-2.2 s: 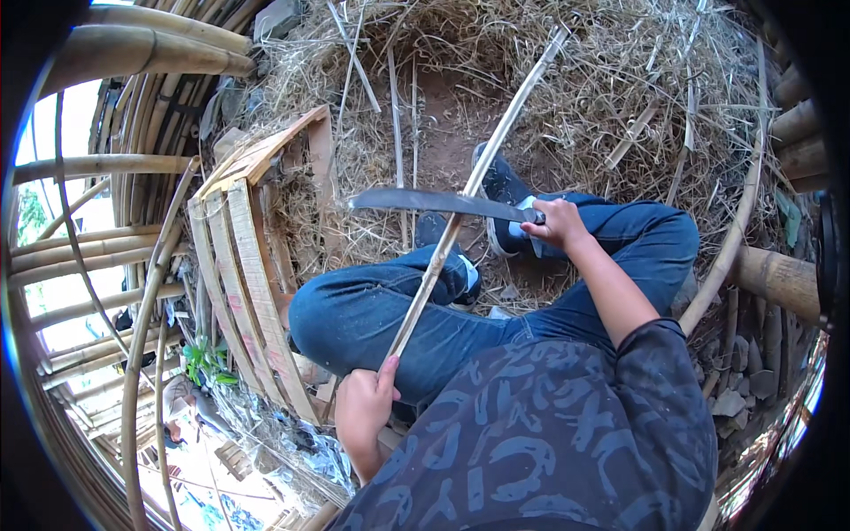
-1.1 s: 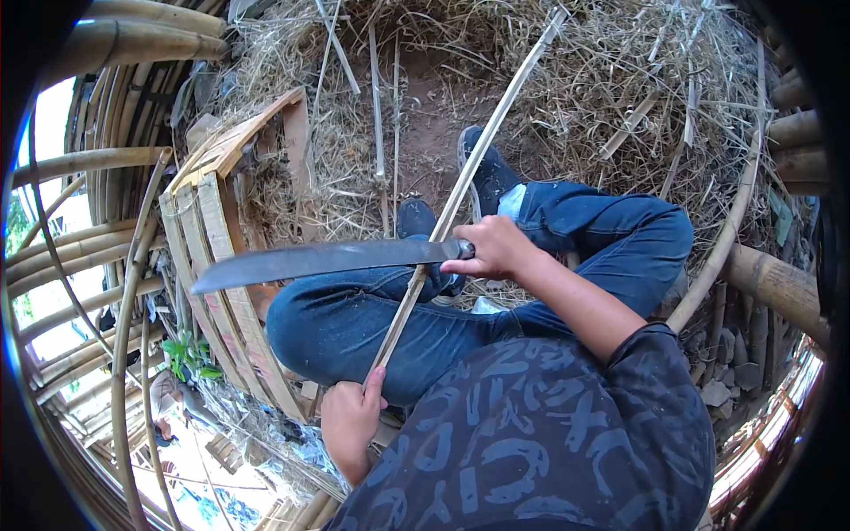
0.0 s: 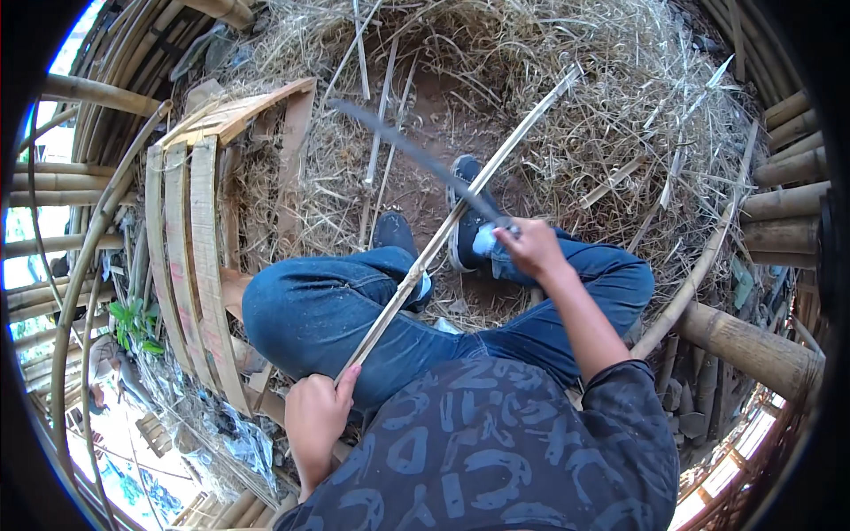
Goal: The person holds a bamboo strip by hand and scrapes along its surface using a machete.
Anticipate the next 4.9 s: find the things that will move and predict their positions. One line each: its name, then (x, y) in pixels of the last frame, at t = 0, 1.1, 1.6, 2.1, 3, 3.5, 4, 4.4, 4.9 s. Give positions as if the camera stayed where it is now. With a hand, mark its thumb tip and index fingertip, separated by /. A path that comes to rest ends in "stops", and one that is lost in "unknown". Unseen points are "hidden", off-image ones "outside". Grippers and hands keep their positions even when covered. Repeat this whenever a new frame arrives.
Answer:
machete: (432, 165) (521, 104) (500, 125) (514, 117) (550, 106) (522, 122) (539, 112) (557, 104) (563, 109)
left hand: (356, 369)/(342, 407) (358, 377)/(339, 410) (360, 381)/(338, 413) (356, 380)/(336, 413) (350, 377)/(339, 412) (347, 378)/(338, 415) (345, 375)/(333, 413) (342, 379)/(328, 416) (339, 372)/(329, 409)
right hand: (492, 231)/(507, 236) (558, 164)/(575, 185) (543, 176)/(562, 191) (557, 168)/(572, 186) (569, 168)/(581, 188) (569, 168)/(583, 188) (573, 170)/(584, 184) (569, 163)/(581, 180) (575, 170)/(584, 188)

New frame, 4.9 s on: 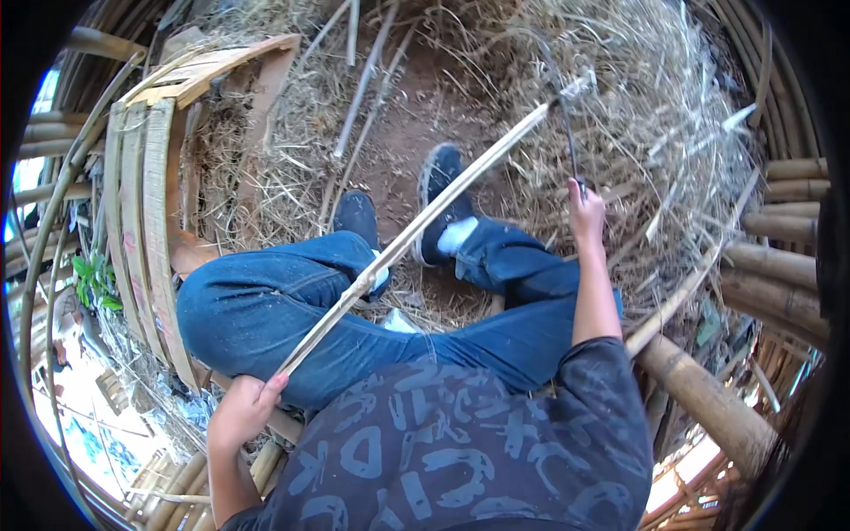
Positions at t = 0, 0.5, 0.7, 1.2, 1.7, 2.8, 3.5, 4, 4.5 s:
machete: (563, 113) (562, 119) (496, 101) (562, 117) (489, 150) (373, 153) (490, 114) (343, 156) (369, 168)
long bamboo strip: (416, 227) (417, 231) (415, 228) (422, 230) (406, 236) (396, 225) (391, 232) (396, 224) (384, 231)
left hand: (281, 374)/(271, 407) (279, 378)/(269, 412) (279, 380)/(269, 411) (279, 381)/(268, 412) (271, 408)/(261, 433) (269, 383)/(258, 400) (276, 378)/(264, 400) (279, 382)/(264, 406) (283, 379)/(268, 401)
right hand: (562, 181)/(567, 200) (563, 176)/(570, 195) (547, 178)/(561, 190) (567, 183)/(578, 201) (505, 245)/(517, 265) (428, 270)/(455, 281) (499, 208)/(512, 237) (427, 243)/(457, 250) (452, 233)/(486, 225)

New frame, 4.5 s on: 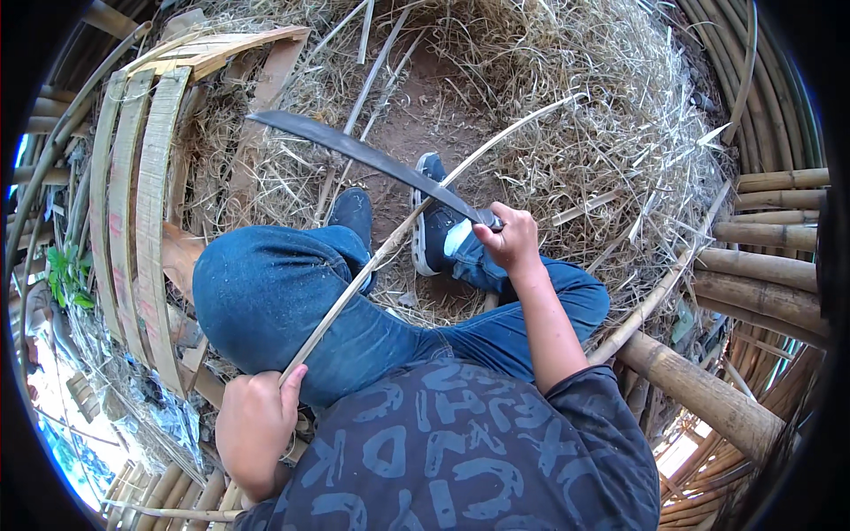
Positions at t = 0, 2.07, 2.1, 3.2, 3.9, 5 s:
machete: (385, 163) (493, 104) (479, 105) (547, 116) (572, 122) (522, 133)
long bamboo strip: (409, 220) (421, 234) stops
left hand: (300, 373)/(279, 399) (301, 380)/(288, 411) (300, 381)/(288, 413) (298, 378)/(287, 404) (295, 378)/(284, 404) (295, 388)/(283, 410)
right hand: (466, 228)/(490, 225) (530, 180)/(542, 196) (521, 185)/(534, 198) (564, 176)/(572, 194) (573, 183)/(580, 195) (520, 229)/(522, 251)

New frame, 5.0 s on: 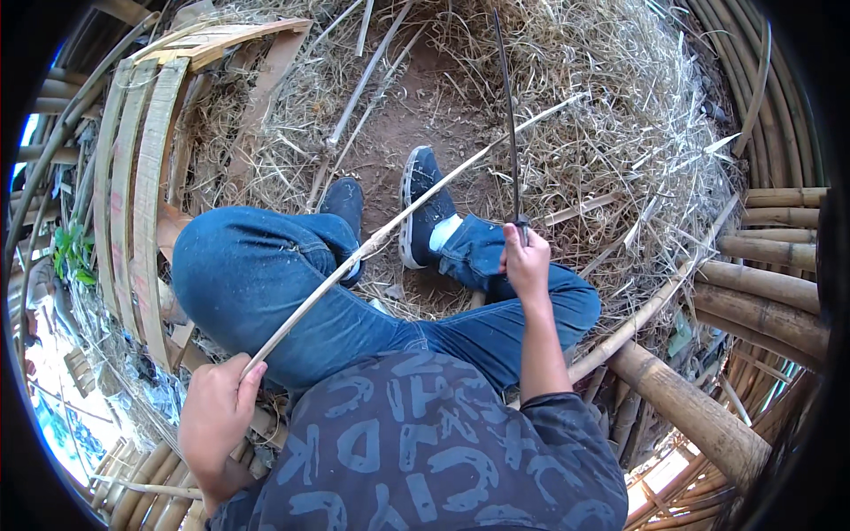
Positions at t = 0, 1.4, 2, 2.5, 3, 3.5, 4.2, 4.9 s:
machete: (511, 126) (347, 158) (338, 161) (515, 112) (404, 120) (440, 127) (450, 112) (439, 108)
left hand: (260, 365)/(249, 386) (269, 351)/(247, 374) stops
right hand: (504, 224)/(507, 248) (424, 254)/(452, 266) (431, 247)/(462, 251) (525, 198)/(528, 237) (464, 204)/(487, 217) (499, 197)/(521, 209) (490, 194)/(515, 215) (470, 205)/(483, 231)

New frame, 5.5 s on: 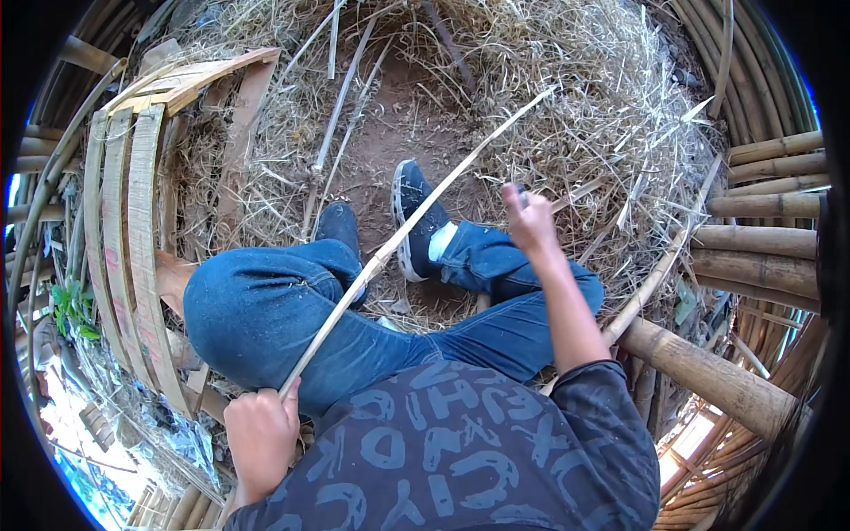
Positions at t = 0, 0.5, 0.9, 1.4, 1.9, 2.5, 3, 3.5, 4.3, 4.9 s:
machete: (479, 104) (490, 106) (341, 148) (460, 105) (520, 101) (506, 106) (511, 122) (576, 130) (351, 169) (362, 152)
long bamboo strip: (404, 230) (401, 229) (402, 219) (405, 224) (410, 224) (413, 223) (411, 226) (410, 228) (395, 236) (393, 215)
right hand: (497, 189)/(509, 220) (513, 185)/(522, 203) (436, 216)/(467, 219) (495, 178)/(510, 197) (541, 163)/(551, 188) (537, 173)/(550, 189) (548, 186)/(560, 198) (572, 187)/(577, 205) (428, 278)/(444, 259) (423, 241)/(433, 242)

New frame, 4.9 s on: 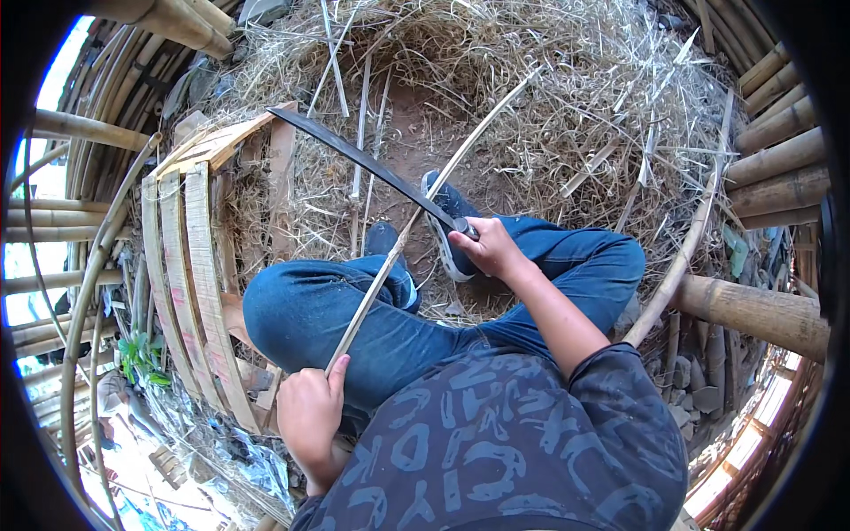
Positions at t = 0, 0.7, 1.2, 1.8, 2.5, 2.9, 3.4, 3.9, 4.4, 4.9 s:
machete: (381, 171) (360, 186) (388, 188) (408, 181) (369, 182) (373, 188) (453, 164) (427, 155) (463, 138) (443, 132)
long bamboo strip: (416, 216) (417, 223) (410, 225) (416, 216) (412, 232) (414, 232) (416, 221) (420, 224) (422, 222) (422, 233)
right hand: (449, 236)/(462, 238) (441, 227)/(466, 234) (464, 212)/(490, 208) (479, 223)/(506, 224) (447, 209)/(480, 201) (452, 211)/(483, 199) (514, 202)/(540, 203) (491, 185)/(519, 182) (514, 183)/(538, 190) (504, 162)/(526, 162)

